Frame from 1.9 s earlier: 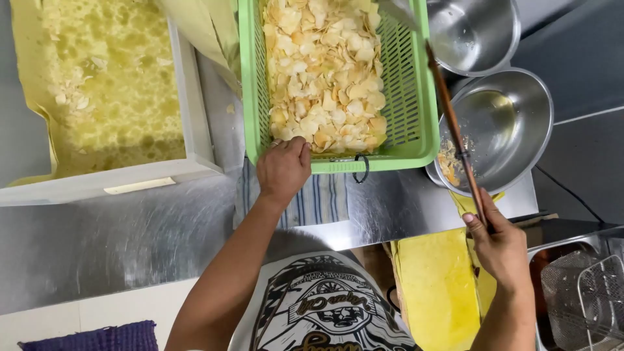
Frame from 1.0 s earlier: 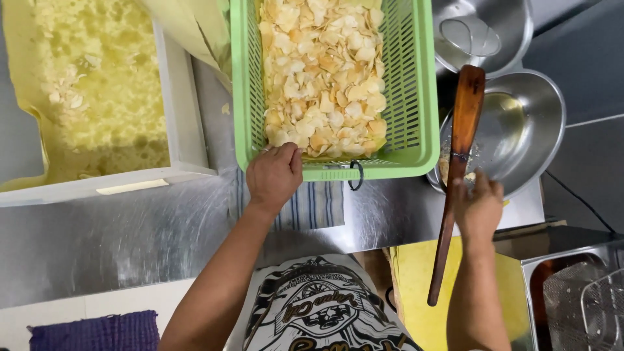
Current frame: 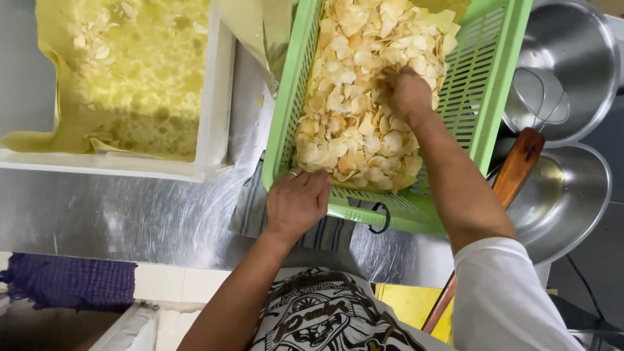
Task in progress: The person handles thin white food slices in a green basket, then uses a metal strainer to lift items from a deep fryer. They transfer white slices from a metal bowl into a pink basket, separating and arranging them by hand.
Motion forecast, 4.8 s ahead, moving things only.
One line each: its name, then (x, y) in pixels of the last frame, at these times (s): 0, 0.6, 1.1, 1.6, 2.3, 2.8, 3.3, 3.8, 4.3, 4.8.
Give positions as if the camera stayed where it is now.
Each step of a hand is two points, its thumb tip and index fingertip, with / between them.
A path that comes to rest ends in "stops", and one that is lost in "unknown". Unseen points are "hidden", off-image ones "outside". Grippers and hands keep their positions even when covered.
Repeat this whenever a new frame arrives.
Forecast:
pile of golden fried chips: (369, 96) (371, 94) (383, 116) (383, 116) (372, 101) (372, 105) (374, 107) (373, 107) (372, 106) (371, 113)
right hand: (385, 92)/(384, 85) (386, 89)/(382, 87) (576, 181)/(580, 188) (500, 178)/(508, 176) (347, 124)/(346, 110) (400, 98)/(405, 80) (392, 95)/(396, 80) (385, 106)/(382, 118) (414, 118)/(418, 100) (398, 107)/(411, 92)

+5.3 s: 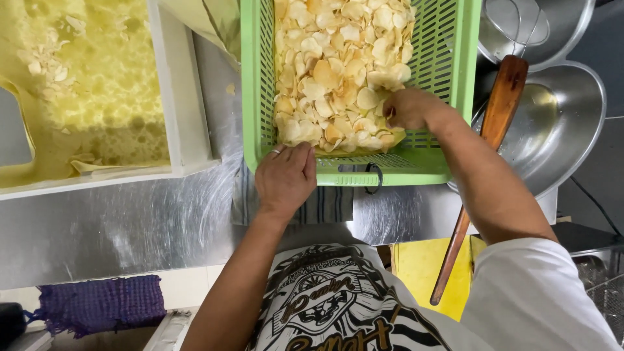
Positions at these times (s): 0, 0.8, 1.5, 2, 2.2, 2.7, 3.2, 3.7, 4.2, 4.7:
right hand: (389, 124)/(384, 116) (396, 89)/(396, 78) (362, 112)/(363, 111) (380, 104)/(379, 101) (466, 89)/(465, 85) (483, 152)/(483, 152) (376, 119)/(372, 112) (376, 118)/(373, 112) (351, 135)/(352, 128) (348, 139)/(349, 122)

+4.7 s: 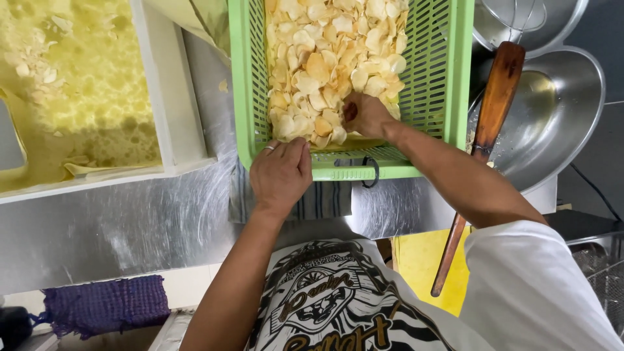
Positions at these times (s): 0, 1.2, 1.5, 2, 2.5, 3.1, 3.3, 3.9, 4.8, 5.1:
pile of golden fried chips: (335, 70) (343, 83) (338, 75) (336, 65) (338, 69) (335, 73) stops
right hand: (344, 132)/(344, 115) (513, 120)/(514, 119) (393, 98)/(394, 90) (328, 119)/(315, 99) (377, 98)/(367, 86) (363, 122)/(348, 116) (361, 109)/(357, 91) (363, 88)/(364, 75) (351, 128)/(338, 120) (352, 89)/(352, 82)

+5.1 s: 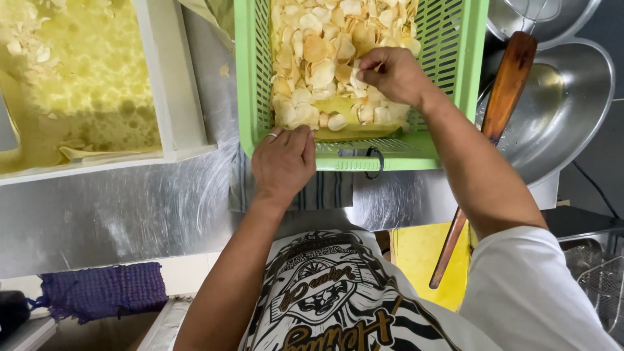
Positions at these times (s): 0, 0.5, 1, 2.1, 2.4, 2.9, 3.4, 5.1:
pile of golden fried chips: (342, 62) (342, 62) (343, 60) (342, 37) stops
left hand: (313, 134)/(310, 131) (313, 132)/(310, 131) (310, 132)/(307, 134) (319, 140)/(315, 134) (327, 206)/(329, 195) (287, 192)/(274, 162) (287, 198)/(278, 171) (334, 291)/(344, 283)
right hand: (359, 77)/(359, 69) (364, 109)/(356, 103) (341, 83)/(336, 92) (356, 225)/(351, 217) (295, 194)/(297, 178) (309, 197)/(309, 175) (336, 228)/(346, 216) outside

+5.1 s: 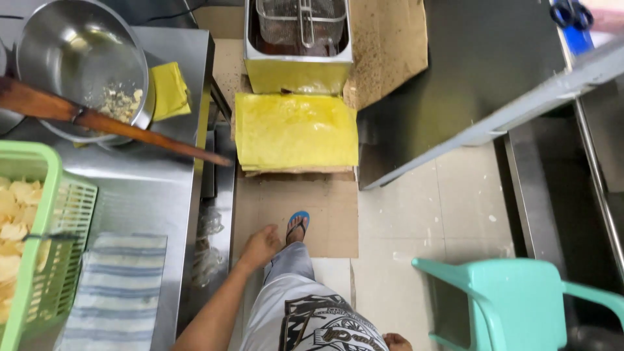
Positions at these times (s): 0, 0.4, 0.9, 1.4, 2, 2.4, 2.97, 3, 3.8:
wooden-handled wire skimmer: (78, 115) (78, 115) (78, 115) (54, 104) (29, 112) (20, 123) (37, 113) (39, 110) (54, 107)
wire fryer basket: (301, 18) (301, 18) (305, 6) outside (111, 60) (99, 57) outside outside outside
left hand: (279, 240)/(278, 226) (246, 202)/(245, 197) (200, 167)/(215, 163) (206, 151)/(205, 150) (189, 170)/(188, 168) (190, 169)/(187, 169) (199, 170)/(195, 168) (200, 170)/(196, 168) (202, 181)/(198, 175)
right hand: (376, 332)/(382, 326) (364, 169)/(357, 173) outside outside (195, 81)/(173, 77) (187, 90)/(162, 82) (160, 69)/(138, 53) (160, 64)/(139, 47) outside

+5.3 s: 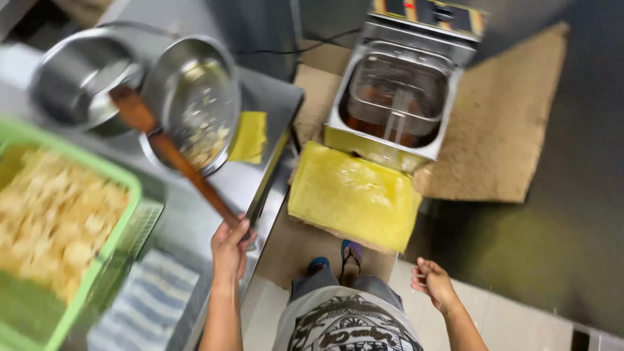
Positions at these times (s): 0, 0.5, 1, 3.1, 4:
wooden-handled wire skimmer: (155, 135) (182, 162) hidden hidden hidden
metal bowl of white slices: hidden hidden outside outside (456, 290)
left hand: (246, 222)/(244, 217) (227, 202)/(219, 201) (406, 293)/(408, 283) outside (408, 348)/(410, 349)
right hand: (419, 258)/(419, 266) outside outside outside outside

